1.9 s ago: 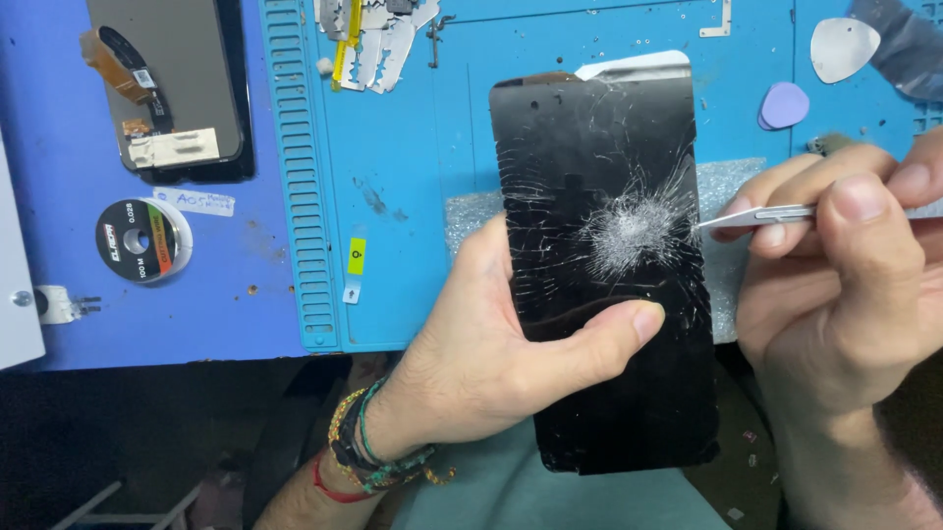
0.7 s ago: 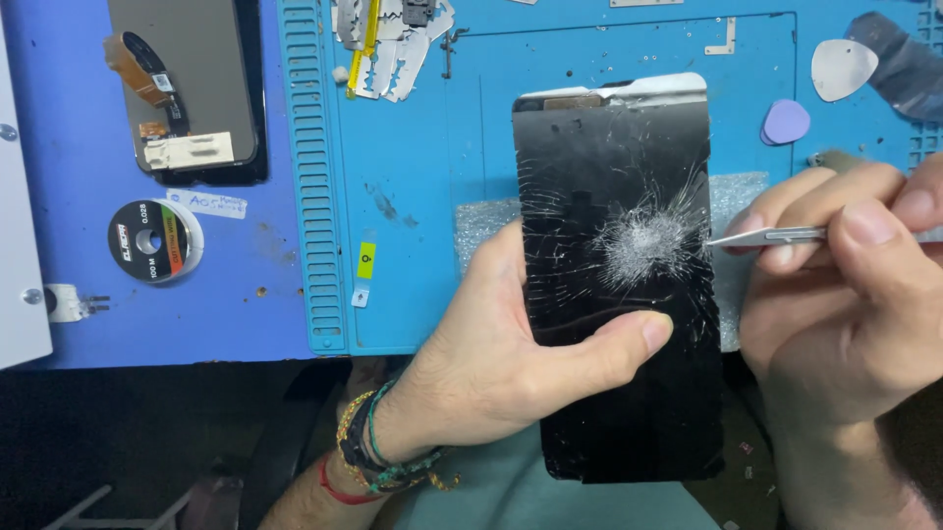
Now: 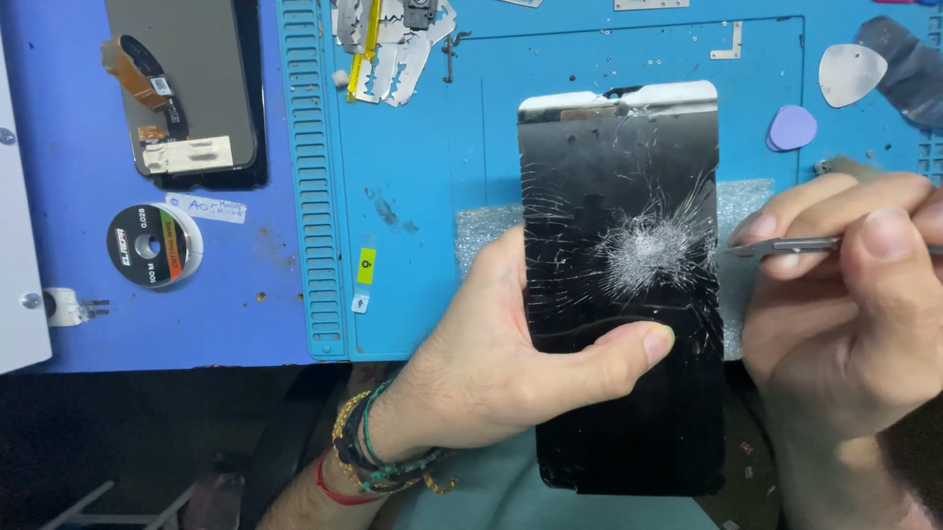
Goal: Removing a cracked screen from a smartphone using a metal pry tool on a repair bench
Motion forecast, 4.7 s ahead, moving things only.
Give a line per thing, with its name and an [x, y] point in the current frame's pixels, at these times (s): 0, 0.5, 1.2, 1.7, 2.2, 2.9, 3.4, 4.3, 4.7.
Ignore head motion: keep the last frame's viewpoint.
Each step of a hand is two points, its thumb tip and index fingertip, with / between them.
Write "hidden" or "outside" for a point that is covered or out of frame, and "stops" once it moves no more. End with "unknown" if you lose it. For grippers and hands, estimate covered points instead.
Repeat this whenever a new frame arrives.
metal scalpel: [831, 244] [833, 244] [831, 238] [834, 234] [840, 210] [835, 240] [844, 224] [832, 230] [830, 232]
left hand: [661, 331]/[657, 248] [661, 329]/[657, 256] [662, 329]/[657, 253] [660, 324]/[660, 223] [657, 335]/[664, 244] [660, 332]/[656, 262] [657, 327]/[649, 240] [658, 331]/[658, 255] [658, 329]/[651, 255]
right hand: [876, 225]/[868, 254] [871, 235]/[891, 237] [871, 222]/[887, 230] [877, 216]/[885, 230] [900, 190]/[878, 206] [874, 226]/[897, 219] [890, 208]/[897, 216] [877, 215]/[895, 208] [870, 215]/[898, 210]

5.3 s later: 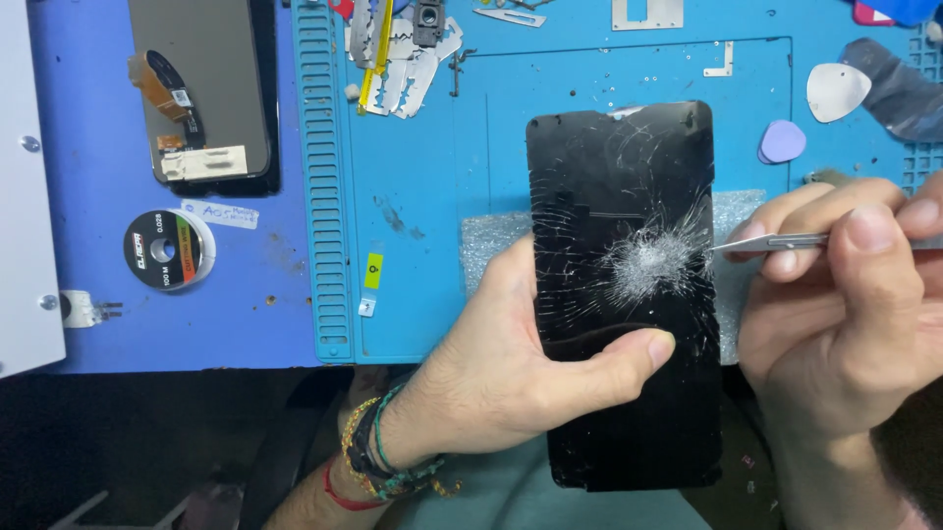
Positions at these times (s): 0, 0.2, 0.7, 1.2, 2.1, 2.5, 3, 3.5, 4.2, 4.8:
metal scalpel: [825, 241] [824, 239] [842, 232] [828, 249] [838, 228] [830, 248] [830, 245] [834, 239] [829, 248] [830, 251]
right hand: [865, 221]/[892, 217] [867, 218]/[894, 213] [886, 222]/[897, 232] [860, 233]/[896, 227] [880, 216]/[892, 231] [864, 231]/[901, 224] [867, 221]/[895, 221] [870, 224]/[887, 242] [866, 228]/[894, 227] [864, 231]/[893, 232]

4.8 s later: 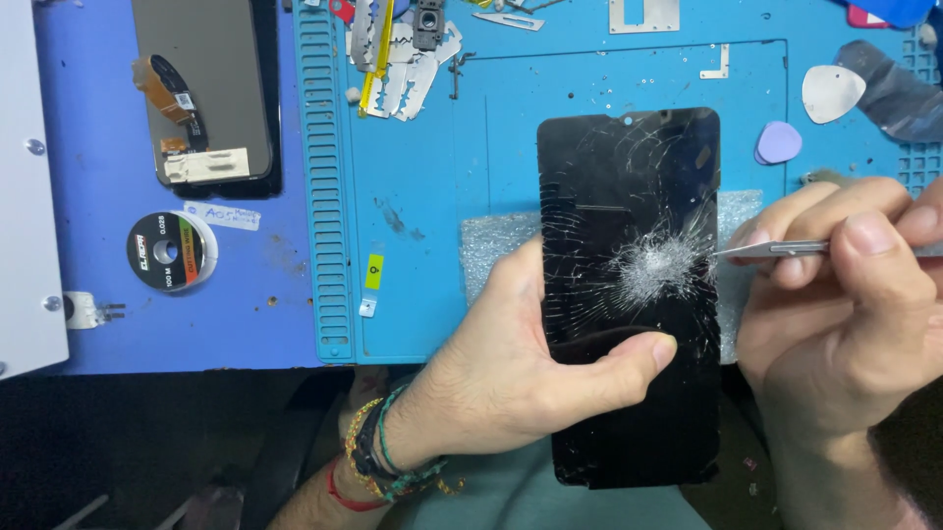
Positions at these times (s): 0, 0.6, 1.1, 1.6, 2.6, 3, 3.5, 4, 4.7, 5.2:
metal scalpel: [827, 249] [829, 242] [823, 246] [821, 243] [886, 211] [872, 213] [837, 255] stops
left hand: [664, 333]/[666, 262] [663, 333]/[660, 268] [664, 337]/[665, 281] [661, 337]/[661, 275] [658, 330]/[654, 252] [660, 333]/[654, 262] [661, 330]/[647, 252] [661, 331]/[651, 251] [665, 333]/[653, 258] [662, 330]/[653, 260]
right hand: [860, 229]/[888, 230] [861, 224]/[890, 228] [858, 224]/[886, 223] [858, 223]/[887, 226] [940, 235]/[892, 201] outside/[871, 171] [917, 230]/[805, 281] [906, 225]/[798, 274] [894, 225]/[800, 277] [891, 225]/[811, 287]

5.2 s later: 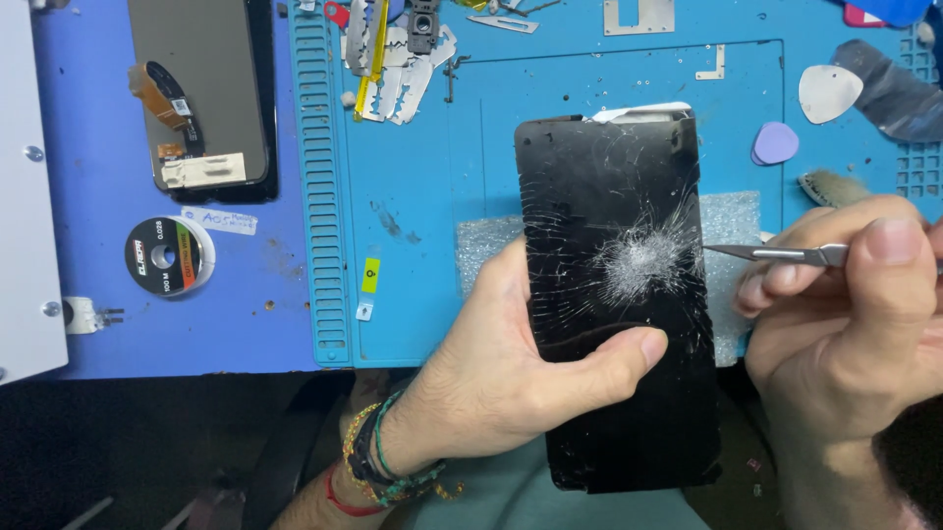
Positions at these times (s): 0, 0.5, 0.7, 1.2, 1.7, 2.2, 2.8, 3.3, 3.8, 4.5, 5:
right hand: [889, 226]/[809, 288] [884, 237]/[800, 298] [908, 229]/[802, 277] [887, 237]/[851, 270] [894, 227]/[877, 254] [903, 229]/[799, 277] [892, 227]/[807, 286] [881, 232]/[815, 301] [891, 221]/[797, 274] [886, 221]/[801, 281] [891, 220]/[800, 273]

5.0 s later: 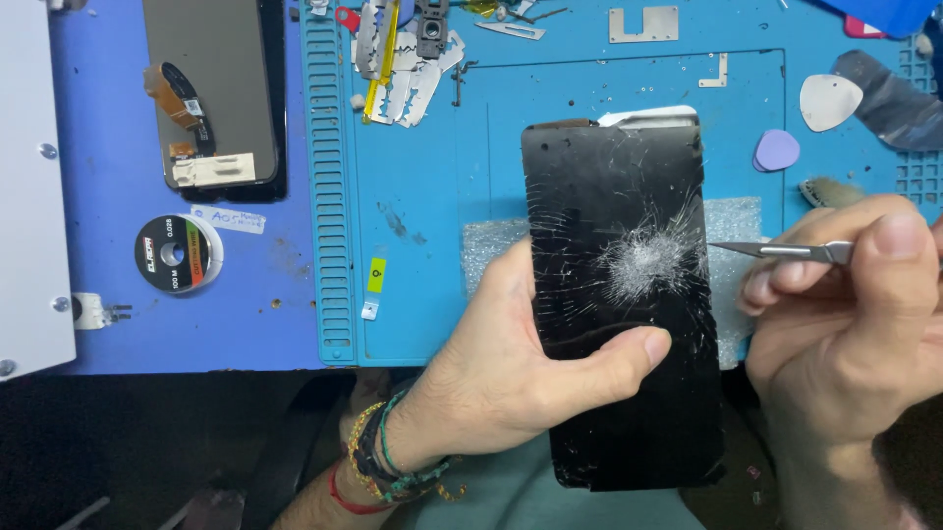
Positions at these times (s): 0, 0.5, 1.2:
metal scalpel: [831, 253] [856, 232] [836, 233]
right hand: [892, 226]/[803, 277] [942, 235]/[843, 251] [902, 239]/[872, 222]

